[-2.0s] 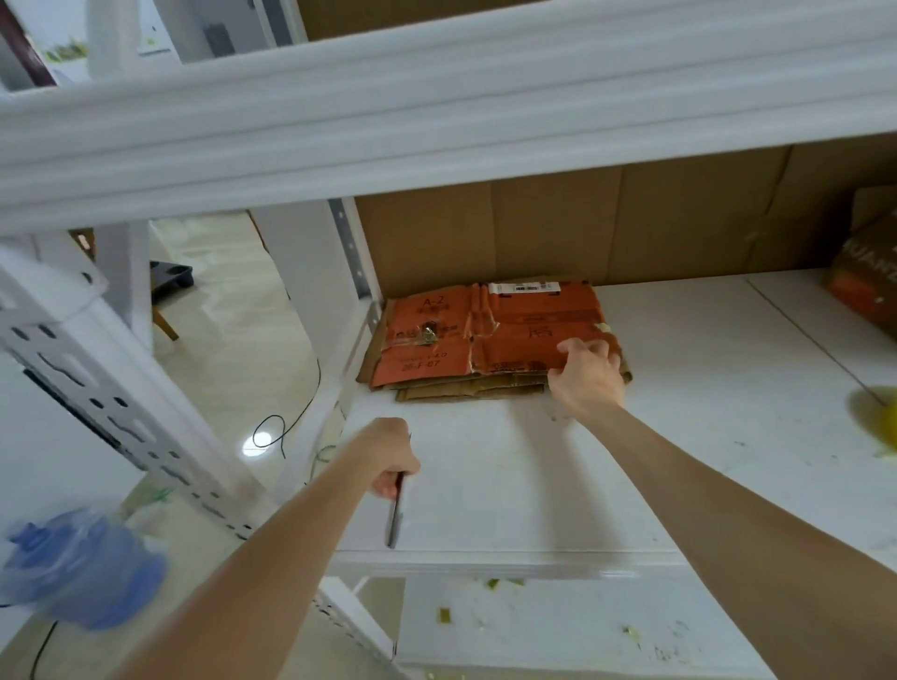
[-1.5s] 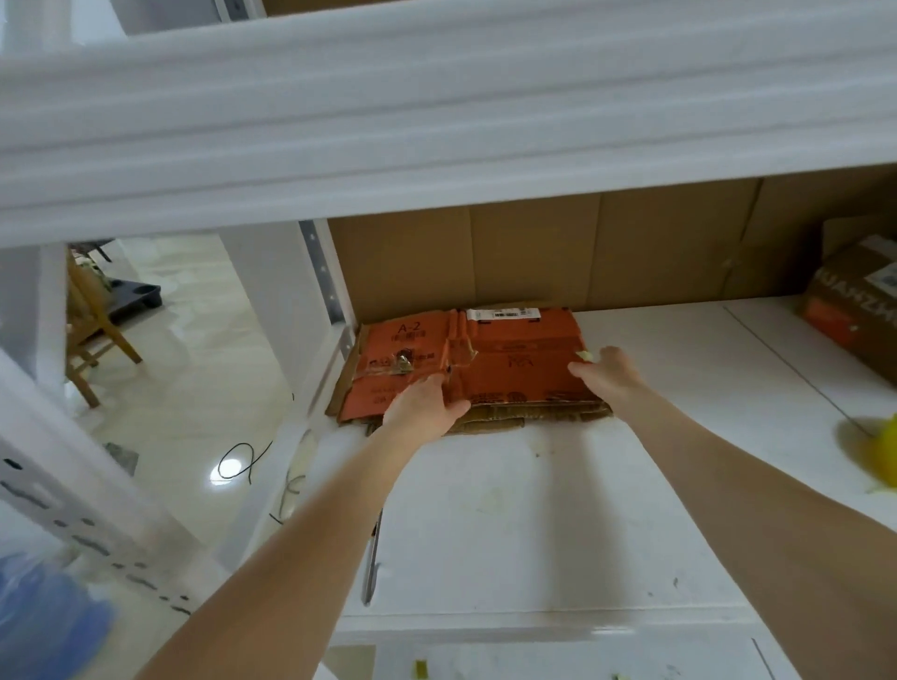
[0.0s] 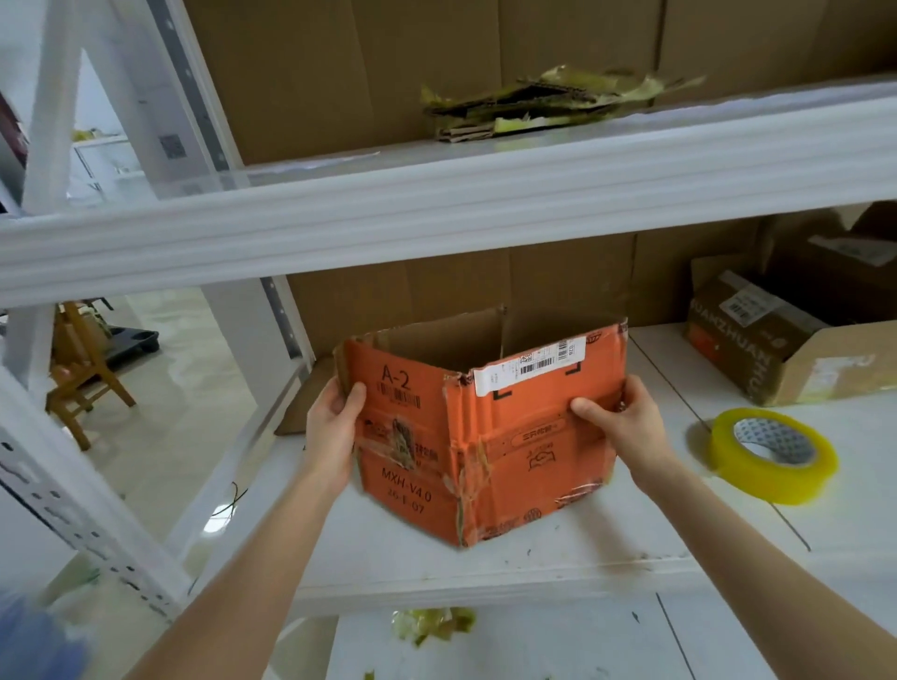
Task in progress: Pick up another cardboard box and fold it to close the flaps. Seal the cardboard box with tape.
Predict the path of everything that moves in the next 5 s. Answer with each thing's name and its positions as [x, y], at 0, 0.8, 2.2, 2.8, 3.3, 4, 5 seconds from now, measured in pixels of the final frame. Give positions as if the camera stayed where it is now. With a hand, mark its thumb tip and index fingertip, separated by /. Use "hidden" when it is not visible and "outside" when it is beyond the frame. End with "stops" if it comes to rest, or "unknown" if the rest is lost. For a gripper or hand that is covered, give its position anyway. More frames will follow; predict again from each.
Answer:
orange cardboard box: [479, 428] [468, 378] [484, 452] [487, 447] [492, 458] [498, 460] [534, 457]
yellow tape roll: [772, 453] [772, 453] [772, 453] [772, 453] [772, 453] [772, 453] [656, 421]
left hand: [363, 382]/[367, 373] [325, 391]/[331, 383] [423, 449]/[409, 386] [431, 386]/[374, 318] [458, 462]/[454, 388] [509, 457]/[481, 380] [547, 459]/[506, 393]
right hand: [567, 399]/[596, 379] [614, 367]/[597, 387] [535, 499]/[527, 397] [545, 429]/[571, 356] [543, 411]/[563, 371] [532, 411]/[549, 379] [714, 425]/[702, 410]

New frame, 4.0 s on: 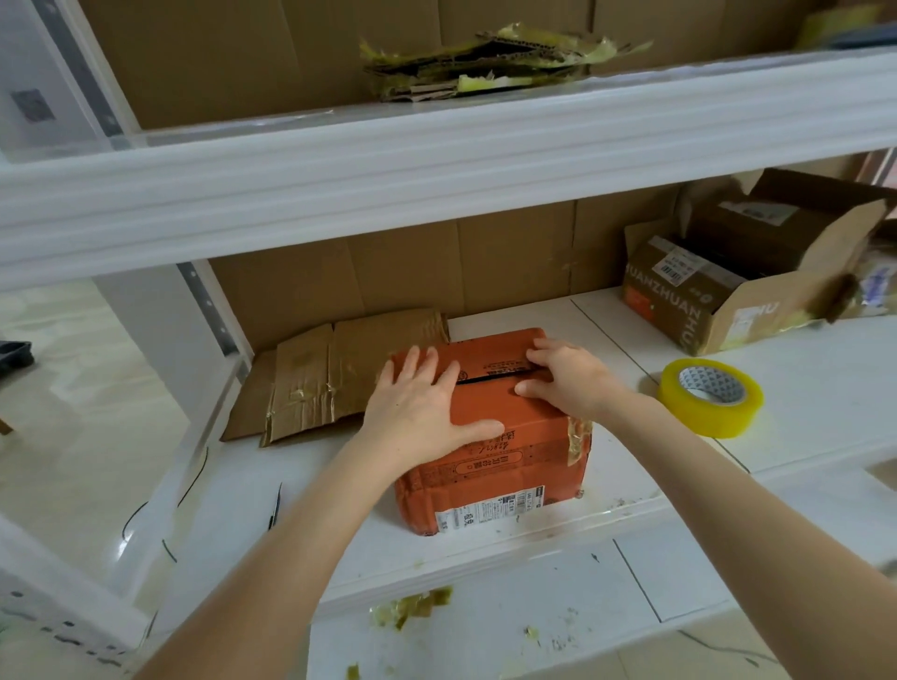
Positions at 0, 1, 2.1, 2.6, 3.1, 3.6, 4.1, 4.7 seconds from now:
orange cardboard box: [491, 435] [527, 427] [511, 428] [511, 428] [511, 428] [515, 427] [517, 427] [525, 425]
yellow tape roll: [711, 395] [666, 377] [489, 338] [506, 331] [501, 330] [504, 333] [549, 327] [634, 315]
left hand: [504, 430]/[457, 357] [537, 426]/[483, 368] [406, 336]/[411, 353] [369, 371]/[372, 382] [364, 404]/[370, 415] [455, 370]/[415, 341] [501, 448]/[438, 360] [541, 441]/[475, 356]
right hand: [511, 382]/[520, 350] [668, 377]/[655, 364] [491, 352]/[482, 306] [460, 316]/[455, 284] [439, 330]/[423, 286] [456, 330]/[445, 277] [509, 312]/[510, 285] [568, 307]/[566, 272]

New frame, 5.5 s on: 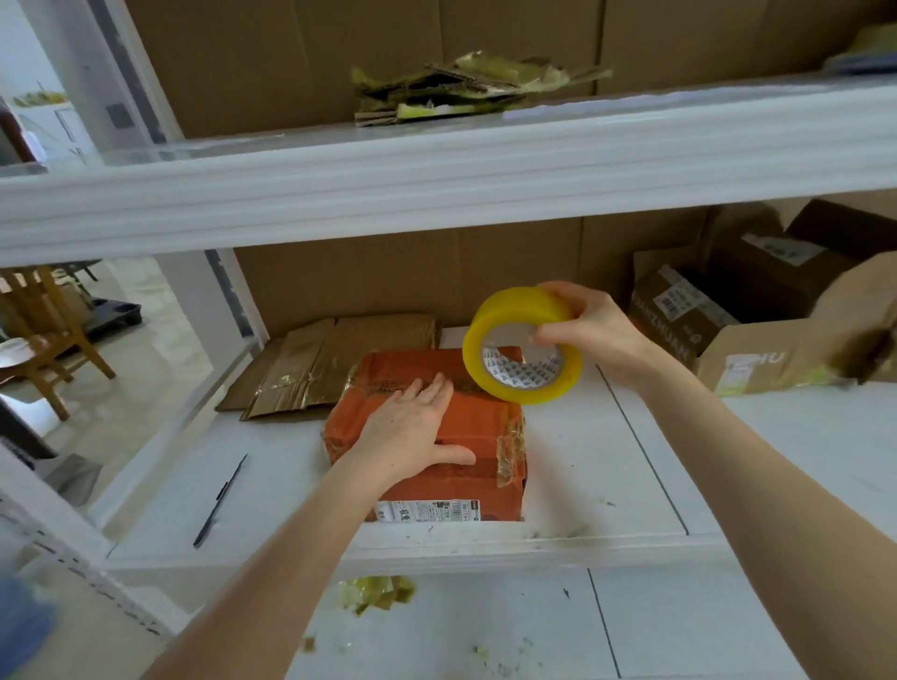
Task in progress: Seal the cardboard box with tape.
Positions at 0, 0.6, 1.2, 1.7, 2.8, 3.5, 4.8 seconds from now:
orange cardboard box: [428, 437] [434, 431] [425, 427] [423, 427] [412, 418] stops
yellow tape roll: [521, 345] [602, 395] [594, 416] [603, 428] [547, 442] [545, 439] [577, 432]
slim metal utility knife: [220, 501] [220, 501] [220, 501] [220, 501] [205, 529] [291, 371] [521, 398]
left hand: [478, 455]/[452, 372] [507, 444]/[460, 372] [527, 434]/[511, 364] [519, 428]/[505, 363] [274, 440]/[274, 432] [269, 408]/[270, 390] [502, 403]/[512, 387]
right hand: [530, 337]/[525, 297] [586, 392]/[575, 354] [555, 380]/[555, 383] [552, 392]/[552, 388] [526, 384]/[524, 388] [525, 384]/[525, 390] [548, 381]/[544, 393]

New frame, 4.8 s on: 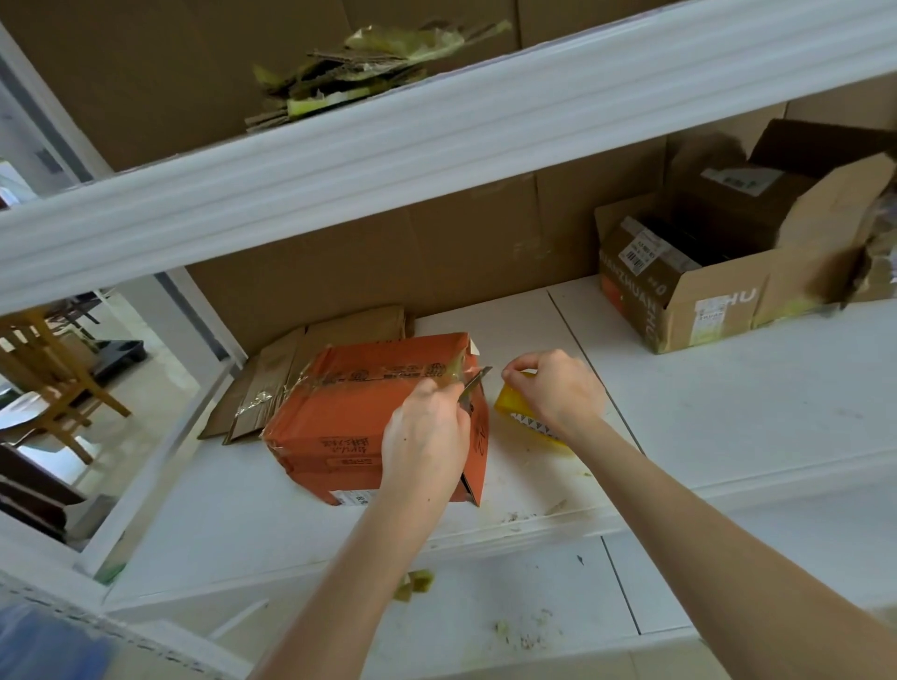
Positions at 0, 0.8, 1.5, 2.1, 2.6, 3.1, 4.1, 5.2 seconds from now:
orange cardboard box: [376, 418] [376, 418] [376, 418] [376, 418] [376, 418] [376, 424] [378, 430] [503, 376]
yellow tape roll: [528, 412] [561, 408] [625, 400] [629, 371] [649, 400] [632, 422] stops
slim metal utility knife: [472, 386] [489, 376] hidden hidden hidden [537, 422] stops
left hand: [449, 395]/[460, 376] [464, 394]/[475, 371] [589, 351]/[590, 339] [601, 348]/[610, 339] [562, 350]/[568, 349] [321, 375]/[322, 358] [287, 390]/[291, 397] [474, 350]/[447, 316]
right hand: [506, 361]/[505, 373] [553, 347]/[541, 355] [613, 341]/[608, 348] [612, 370]/[622, 330] [604, 413]/[599, 376] [390, 382]/[431, 347] [432, 358]/[466, 381] [548, 352]/[567, 367]

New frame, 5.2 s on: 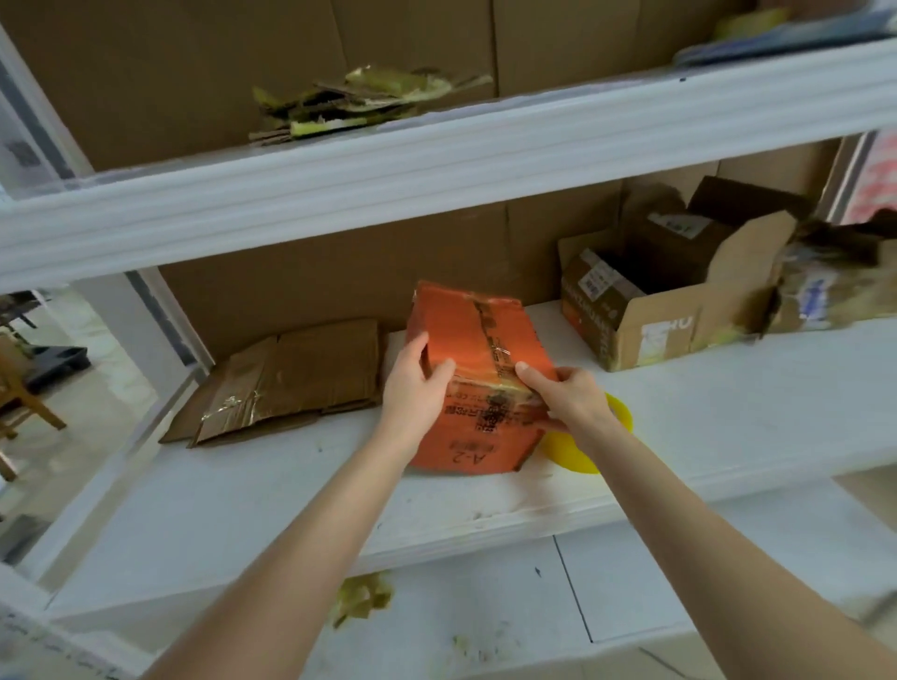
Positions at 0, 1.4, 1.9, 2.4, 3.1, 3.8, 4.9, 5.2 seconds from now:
orange cardboard box: [474, 381] [437, 396] [429, 388] [425, 388] [410, 395] [421, 387] [400, 435] [400, 435]
yellow tape roll: [589, 433] [581, 421] [587, 405] [586, 414] [586, 414] [545, 392] [488, 361] [476, 389]
slim metal utility knife: [503, 429] [503, 429] [503, 429] [521, 398] [301, 470] [295, 465] stops
left hand: [450, 355]/[425, 325] [435, 399]/[440, 364] [417, 400]/[415, 357] [403, 391]/[394, 358] [302, 481]/[298, 497] [396, 369]/[361, 352] [434, 289]/[434, 304] [400, 338]/[409, 358]
right hand: [515, 360]/[531, 376] [549, 443]/[572, 406] [560, 418]/[566, 406] [532, 410]/[538, 429] [454, 341]/[450, 346] [543, 382]/[549, 381] [488, 354]/[479, 347] [484, 363]/[484, 376]

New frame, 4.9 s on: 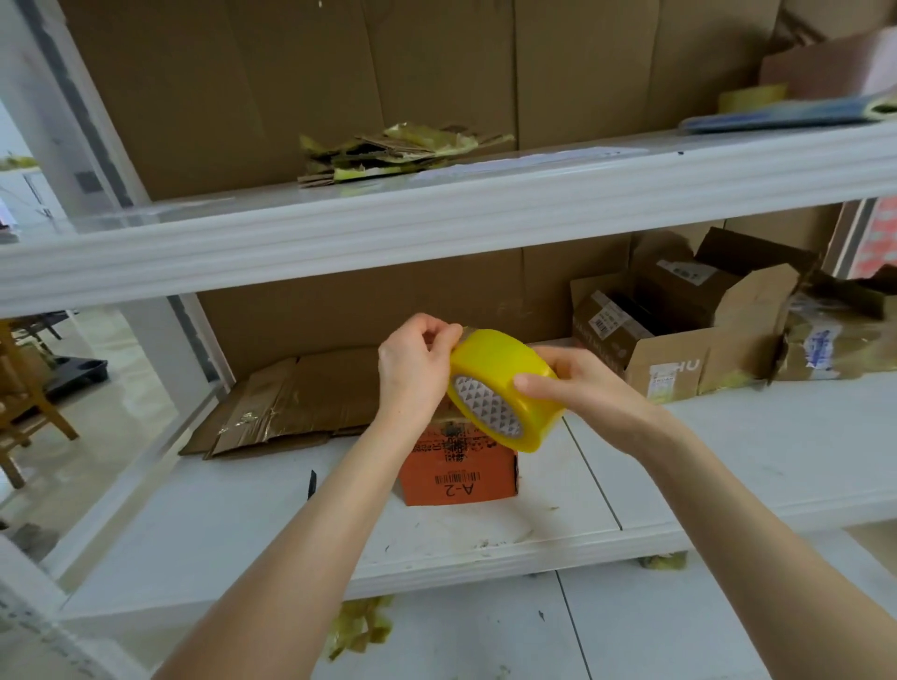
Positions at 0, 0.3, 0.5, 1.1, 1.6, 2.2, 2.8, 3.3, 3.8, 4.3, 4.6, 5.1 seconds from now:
orange cardboard box: [457, 449] [457, 449] [457, 449] [457, 449] [457, 449] [457, 449] [457, 449] [457, 449] [457, 449] [457, 449] [433, 374] [457, 371]
yellow tape roll: [502, 388] [491, 413] [520, 441] [554, 473] [559, 479] [582, 486] [581, 451] [552, 431] [546, 424] [537, 430] [537, 439] [549, 435]
left hand: [454, 321]/[453, 334] [419, 364]/[427, 383] [398, 370]/[407, 387] [392, 411]/[399, 419] [384, 399]/[391, 404] [369, 404]/[375, 410] [362, 413]/[369, 419] [365, 417]/[371, 421] [376, 408]/[386, 416] [399, 392]/[410, 371] [454, 421]/[471, 387] [451, 413]/[468, 387]
right hand: [503, 382]/[493, 376] [499, 390]/[497, 403] [499, 415]/[513, 429] [515, 447]/[533, 458] [524, 449]/[518, 444] [538, 447]/[530, 435] [540, 407]/[545, 411] [536, 404]/[544, 405] [523, 388]/[516, 382] [502, 394]/[509, 389] [514, 420]/[516, 404] [533, 406]/[524, 399]

